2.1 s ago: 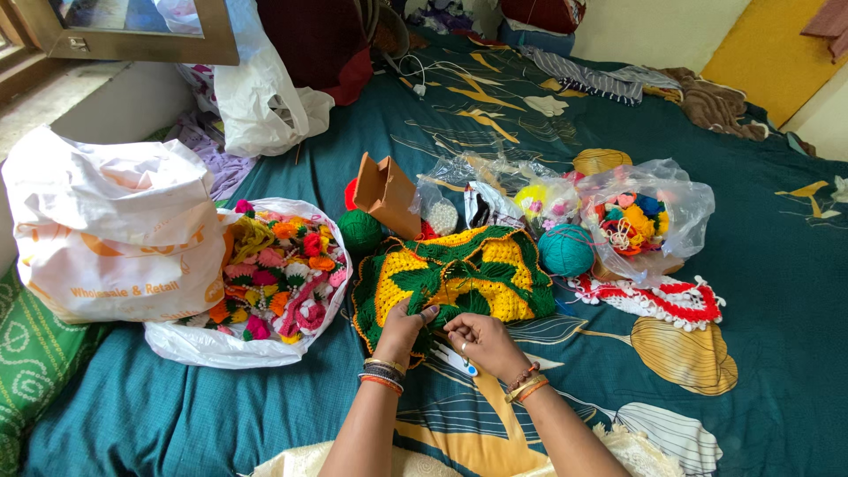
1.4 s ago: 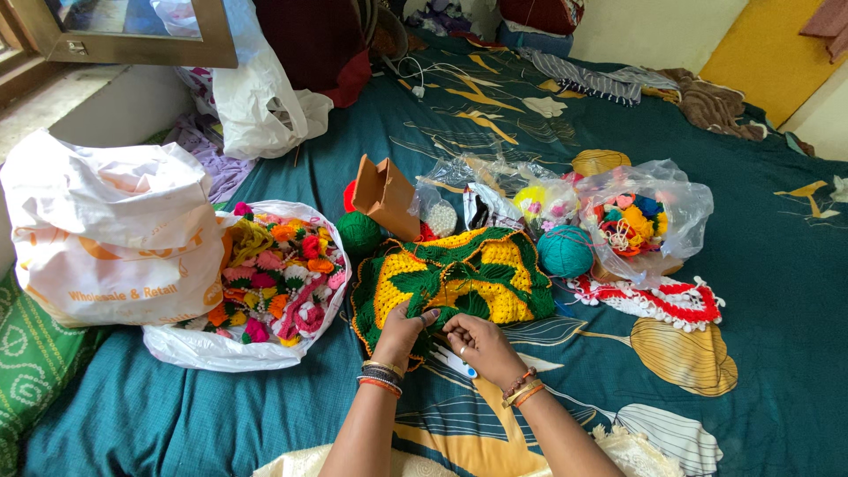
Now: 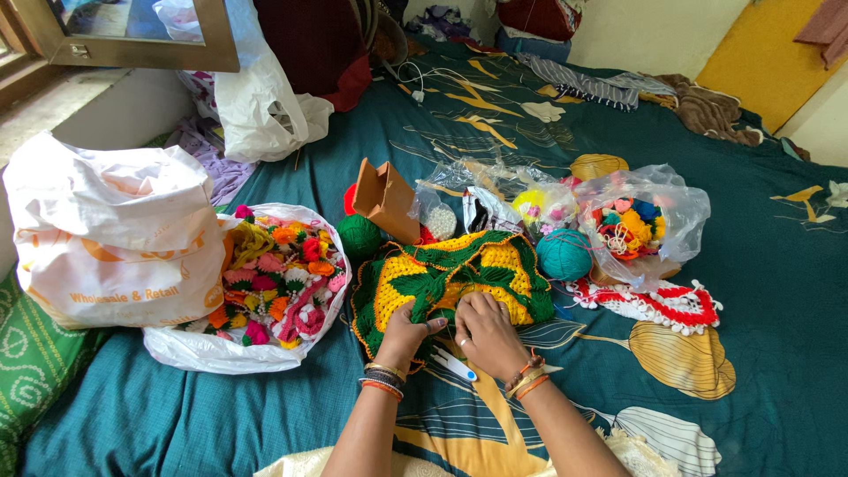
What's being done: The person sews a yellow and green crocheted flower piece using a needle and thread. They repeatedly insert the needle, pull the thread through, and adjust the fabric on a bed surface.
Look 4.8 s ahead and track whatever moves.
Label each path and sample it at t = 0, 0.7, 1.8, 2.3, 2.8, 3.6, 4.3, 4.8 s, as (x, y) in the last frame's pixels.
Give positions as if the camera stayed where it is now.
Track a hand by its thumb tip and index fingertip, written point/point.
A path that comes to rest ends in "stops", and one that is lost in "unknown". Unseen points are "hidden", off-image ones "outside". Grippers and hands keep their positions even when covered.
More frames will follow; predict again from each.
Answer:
needle with green thread: hidden hidden (467, 291) (449, 273) (572, 152) (560, 191) (552, 216) (514, 238)
left hand: (445, 319)/(425, 301) (449, 330)/(442, 311) (446, 326)/(438, 300) (446, 329)/(439, 304) (445, 327)/(435, 303) (445, 325)/(427, 299) (445, 327)/(435, 304) (447, 326)/(433, 301)
right hand: (460, 332)/(463, 326) (432, 311)/(446, 309) (472, 301)/(476, 289) (458, 262)/(459, 266) (585, 144)/(582, 151) (458, 310)/(463, 307) (554, 225)/(556, 208) (455, 313)/(461, 308)

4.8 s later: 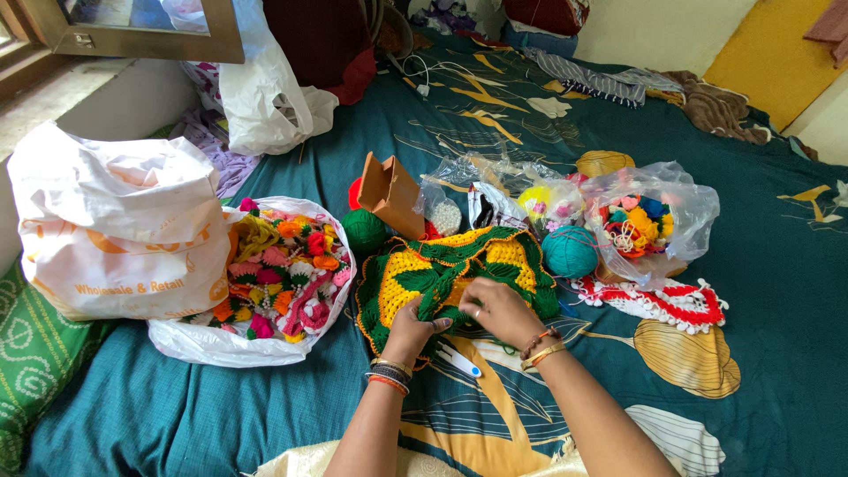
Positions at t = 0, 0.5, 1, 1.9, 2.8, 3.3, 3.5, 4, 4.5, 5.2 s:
needle with green thread: (522, 234) (484, 256) (488, 257) (451, 329) (451, 329) hidden hidden hidden hidden (501, 216)
right hand: (461, 308)/(467, 303) (486, 264)/(491, 260) (491, 265)/(497, 265) (462, 339)/(457, 331) (456, 332)/(456, 330) (465, 321)/(468, 314) (464, 317)/(468, 311) (457, 305)/(461, 309) (455, 299)/(462, 298) (509, 211)/(507, 214)

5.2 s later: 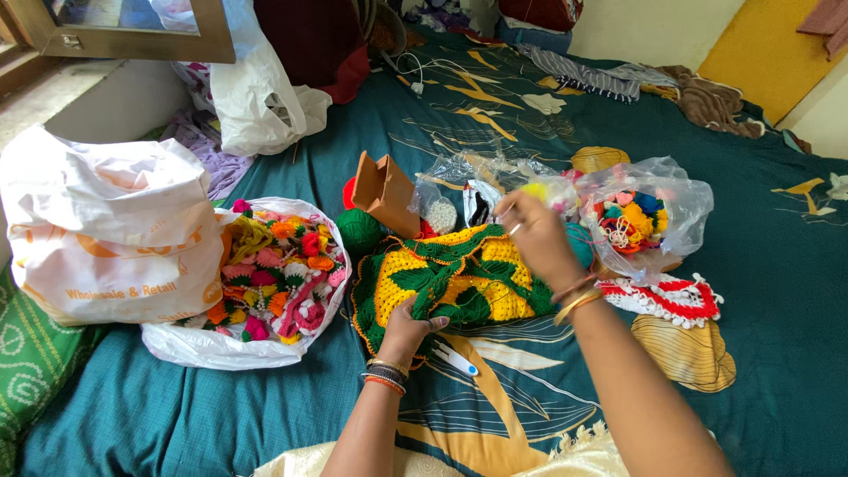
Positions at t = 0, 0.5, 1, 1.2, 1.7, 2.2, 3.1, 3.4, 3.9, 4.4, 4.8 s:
needle with green thread: (494, 216) (567, 182) (647, 145) (618, 159) (550, 192) (490, 222) (490, 230) hidden hidden hidden hidden
left hand: (448, 320)/(420, 295) (445, 319)/(428, 297) (445, 321)/(420, 298) (445, 320)/(419, 296) (445, 321)/(426, 297) (447, 321)/(424, 297) (446, 320)/(439, 299) (431, 298)/(434, 297) (425, 301)/(426, 283) (442, 316)/(436, 313) (433, 309)/(431, 311)
right hand: (502, 211)/(500, 214) (450, 318)/(456, 313) (617, 155)/(621, 160) (527, 232)/(532, 215) (457, 304)/(462, 299) (488, 229)/(494, 224) (491, 242)/(493, 230) (456, 316)/(451, 304) (452, 317)/(455, 316) (457, 303)/(453, 297) (451, 353)/(458, 340)

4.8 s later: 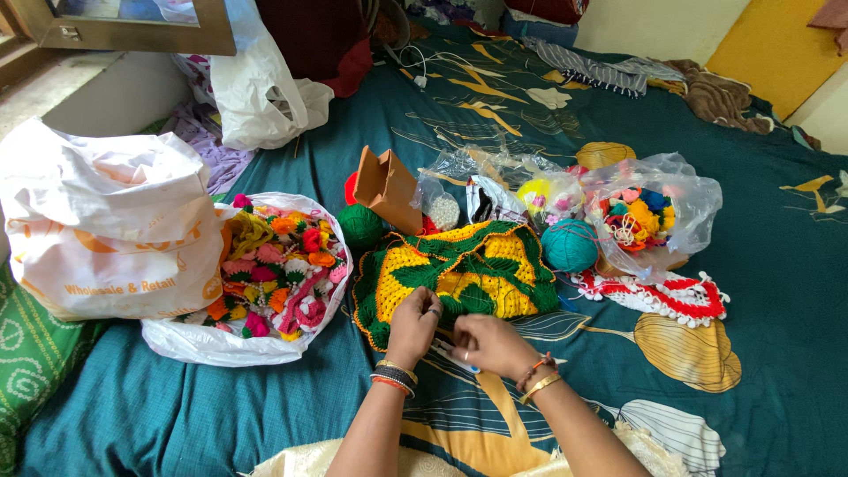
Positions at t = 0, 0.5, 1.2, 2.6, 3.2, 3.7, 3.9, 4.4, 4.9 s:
white and blue thread snips: (457, 356) (471, 335) (452, 305) (453, 305) (480, 368) stops
left hand: (437, 305)/(434, 307) (431, 300)/(431, 304) (432, 301)/(434, 300) (437, 301)/(437, 298) (434, 296)/(436, 295) (435, 294)/(437, 292) (431, 295)/(433, 285) (441, 302)/(437, 292) (439, 295)/(441, 294)
right hand: (454, 350)/(462, 337) (468, 347)/(457, 331) (457, 313)/(455, 298) (458, 314)/(455, 303) (460, 322)/(455, 306) (449, 292)/(452, 291) stops

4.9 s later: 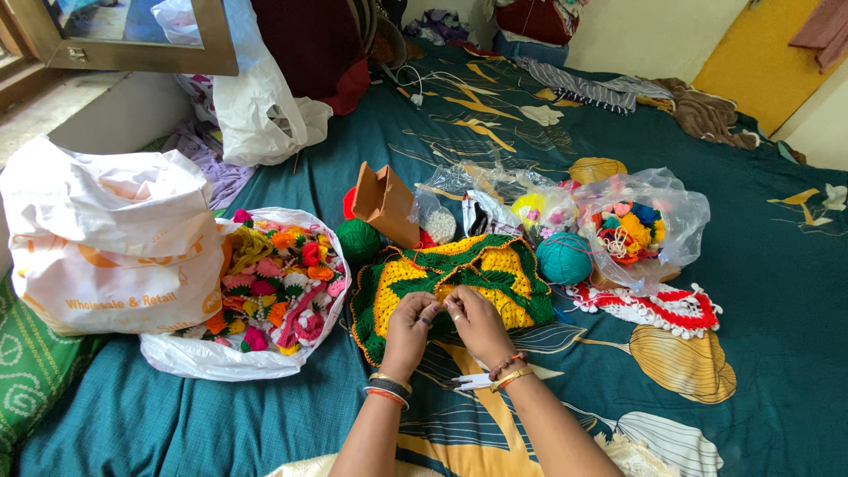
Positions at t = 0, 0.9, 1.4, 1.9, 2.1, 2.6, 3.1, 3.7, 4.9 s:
needle with green thread: hidden hidden hidden hidden hidden hidden hidden (452, 307) (516, 280)
left hand: (436, 308)/(439, 307) (446, 321)/(441, 317) (451, 320)/(443, 320) (449, 316)/(445, 316) (451, 321)/(445, 321) (445, 325)/(439, 327) (441, 318)/(435, 322) (417, 297)/(417, 304) (370, 293)/(378, 292)
right hand: (447, 304)/(452, 303) (455, 307)/(459, 307) (456, 307)/(459, 308) (460, 307)/(462, 309) (464, 302)/(467, 304) (464, 303)/(466, 308) (461, 314)/(459, 311) (487, 311)/(487, 307) (541, 271)/(537, 267)

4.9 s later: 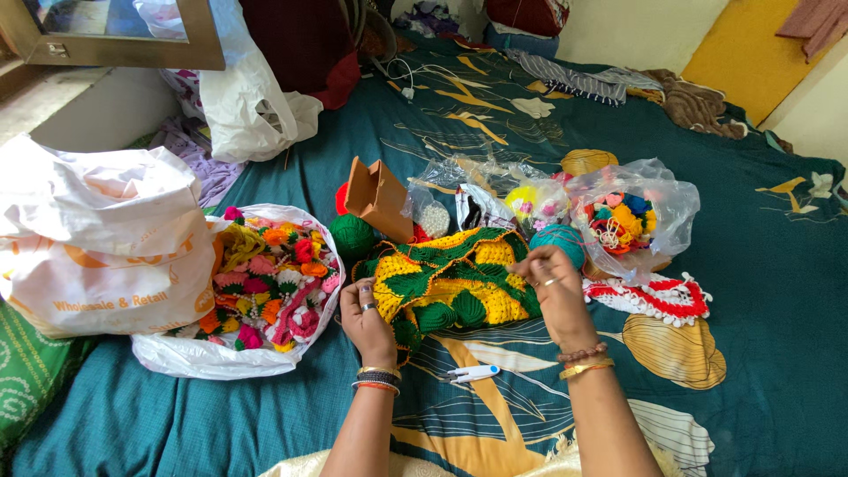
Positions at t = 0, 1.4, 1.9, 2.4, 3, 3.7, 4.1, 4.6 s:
yellow and green crocheted flower piece: (450, 281) (450, 281) (450, 281) (450, 281) (445, 287) (455, 312) (451, 317) (448, 315)
needle with green thread: (509, 272) (506, 160) (626, 170) (743, 180) hidden hidden hidden hidden
left hand: (362, 288)/(371, 286) (487, 326)/(472, 294) (470, 358)/(475, 351) (455, 384)/(459, 352) (410, 343)/(399, 315) (414, 360)/(422, 354) (435, 356)/(431, 332) (459, 375)/(433, 319)
right hand: (533, 262)/(529, 258) (527, 152)/(516, 150) unknown

